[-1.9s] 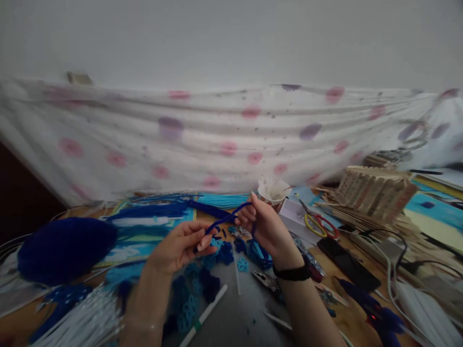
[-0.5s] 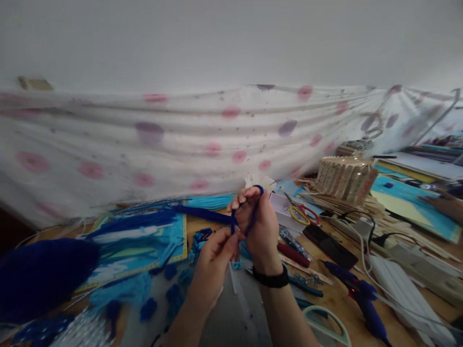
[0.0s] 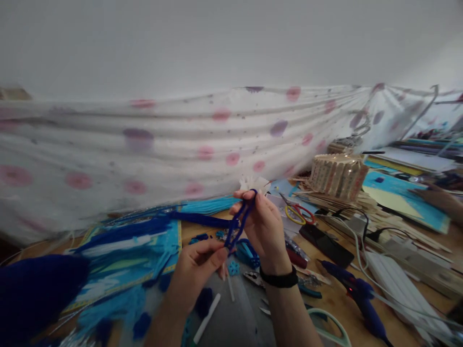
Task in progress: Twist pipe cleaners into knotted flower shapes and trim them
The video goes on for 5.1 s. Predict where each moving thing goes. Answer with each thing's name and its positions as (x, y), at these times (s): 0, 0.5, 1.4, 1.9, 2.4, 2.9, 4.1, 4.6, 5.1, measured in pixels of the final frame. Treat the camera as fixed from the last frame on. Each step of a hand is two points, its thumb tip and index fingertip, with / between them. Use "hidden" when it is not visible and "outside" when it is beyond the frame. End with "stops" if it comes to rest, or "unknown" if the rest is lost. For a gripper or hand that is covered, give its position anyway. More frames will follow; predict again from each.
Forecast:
dark blue pipe cleaner: (239, 221) (241, 224) (230, 217) (230, 226) (223, 219) (224, 218) (225, 216) (225, 213) (218, 209)
left hand: (234, 248)/(231, 258) (238, 254)/(235, 266) (226, 246)/(222, 248) (230, 253)/(225, 257) (228, 244)/(224, 252) (228, 244)/(224, 251) (227, 246)/(226, 263) (228, 244)/(225, 259) (221, 239)/(217, 243)
right hand: (257, 192)/(245, 199) (252, 198)/(246, 203) (239, 197)/(232, 187) (235, 199)/(227, 194) (223, 201)/(220, 191) (224, 206)/(225, 207) (227, 199)/(214, 201) (226, 200)/(217, 205) (206, 214)/(205, 202)

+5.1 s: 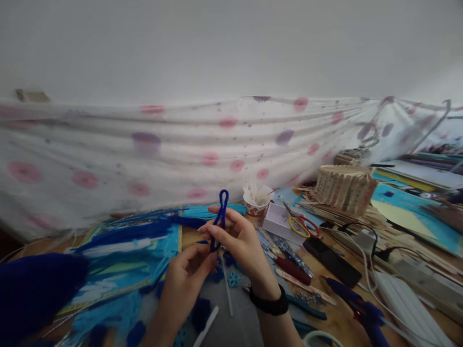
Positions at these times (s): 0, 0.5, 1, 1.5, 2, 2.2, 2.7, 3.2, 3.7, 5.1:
dark blue pipe cleaner: (220, 219) (222, 225) (227, 241) (212, 219) (227, 237) (231, 250) (221, 220) (215, 227) (184, 258) (188, 258)
left hand: (222, 251)/(217, 254) (213, 256)/(211, 262) (210, 268)/(211, 276) (208, 248)/(208, 251) (217, 266)/(203, 262) (220, 276)/(212, 271) (222, 252)/(225, 256) (196, 242)/(196, 236) (185, 241)/(185, 232) (186, 248)/(187, 240)
right hand: (208, 225)/(207, 211) (213, 225)/(212, 209) (237, 212)/(236, 197) (194, 248)/(192, 236) (228, 217)/(225, 201) (240, 213)/(237, 198) (217, 224)/(204, 219) (207, 232)/(203, 243) (177, 270)/(191, 290) (175, 272)/(178, 277)

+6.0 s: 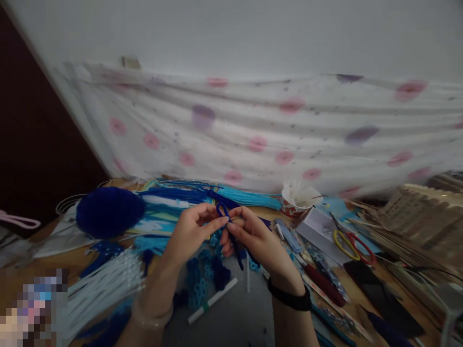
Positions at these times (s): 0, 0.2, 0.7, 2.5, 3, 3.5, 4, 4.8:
dark blue pipe cleaner: (231, 230) (232, 229) (227, 225) (230, 230) (226, 226) (232, 241) (222, 231) (216, 233)
left hand: (230, 217)/(224, 218) (226, 210)/(226, 221) (220, 202)/(215, 222) (230, 214)/(236, 205) (218, 206)/(218, 198) (220, 224)/(232, 214) (209, 214)/(221, 208) (211, 220)/(208, 232)
right hand: (227, 222)/(229, 219) (228, 217)/(231, 222) (235, 213)/(239, 222) (240, 201)/(233, 223) (231, 211)/(231, 233) (228, 211)/(227, 231) (220, 217)/(225, 238) (220, 225)/(222, 244)

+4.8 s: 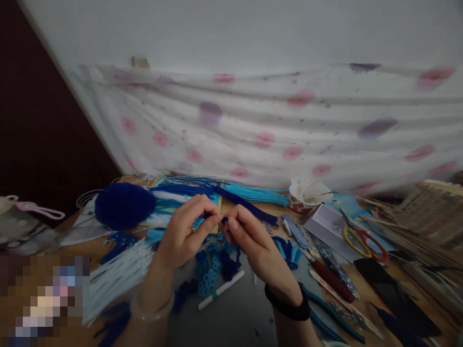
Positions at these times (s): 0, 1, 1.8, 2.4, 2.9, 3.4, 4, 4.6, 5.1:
dark blue pipe cleaner: (225, 226) (231, 225) (229, 214) (230, 209) (224, 210) (227, 205) (229, 219) (221, 211) (229, 224)
left hand: (220, 213)/(217, 224) (222, 220)/(221, 223) (219, 199)/(217, 209) (224, 200)/(224, 203) (212, 214)/(216, 204) (229, 196)/(224, 200) (229, 195)/(231, 206) (224, 199)/(225, 210) (228, 202)/(227, 214)
right hand: (229, 218)/(231, 236) (236, 214)/(235, 230) (238, 220)/(226, 227) (238, 211)/(231, 222) (236, 216)/(223, 217) (232, 210)/(225, 224) (230, 212)/(228, 226) (224, 219)/(221, 224) (227, 229)/(230, 229)

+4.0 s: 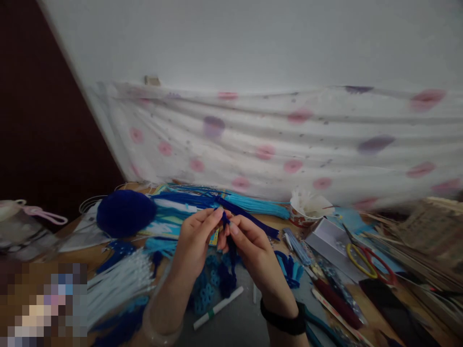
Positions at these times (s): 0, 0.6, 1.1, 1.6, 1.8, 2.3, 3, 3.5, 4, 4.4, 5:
dark blue pipe cleaner: (228, 231) (220, 223) (228, 236) (242, 239) (243, 237) (243, 229) (246, 228) (243, 219) (247, 224) (243, 223) (246, 220)
left hand: (229, 208)/(230, 218) (224, 211)/(224, 222) (228, 214)/(226, 226) (232, 217)/(228, 233) (232, 219)/(233, 234) (237, 222)/(239, 237) (254, 223)/(250, 224) (247, 222)/(245, 229) (257, 226)/(251, 233) (246, 223)/(243, 225) (250, 224)/(245, 219)
right hand: (229, 224)/(227, 238) (223, 231)/(220, 236) (225, 241)/(229, 241) (245, 231)/(235, 232) (248, 233)/(240, 231) (252, 218)/(244, 220) (255, 211)/(248, 217) (256, 213)/(253, 224) (257, 213)/(255, 225) (247, 219)/(246, 222) (249, 217)/(255, 223)

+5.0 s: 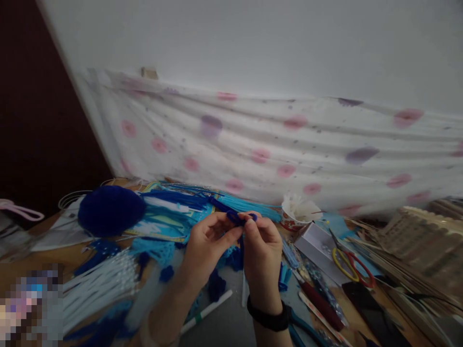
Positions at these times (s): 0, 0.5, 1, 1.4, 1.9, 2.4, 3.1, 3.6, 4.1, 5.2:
dark blue pipe cleaner: (240, 223) (236, 225) (233, 238) (233, 236) (237, 230) (238, 225) (237, 223) (237, 226) (239, 236) (232, 232)
left hand: (245, 227)/(239, 222) (242, 228)/(239, 226) (241, 232)/(235, 235) (237, 235)/(233, 242) (231, 230)/(236, 238) (237, 231)/(237, 235) (238, 224)/(236, 229) (243, 231)/(234, 222) (236, 254)/(231, 245) unknown
right hand: (244, 220)/(249, 226) (239, 224)/(245, 227) (237, 234)/(238, 225) (237, 232)/(238, 234) (242, 220)/(247, 243) (247, 224)/(245, 226) (250, 218)/(243, 223) (230, 241)/(238, 232) (230, 237)/(238, 244) (230, 229)/(235, 237)

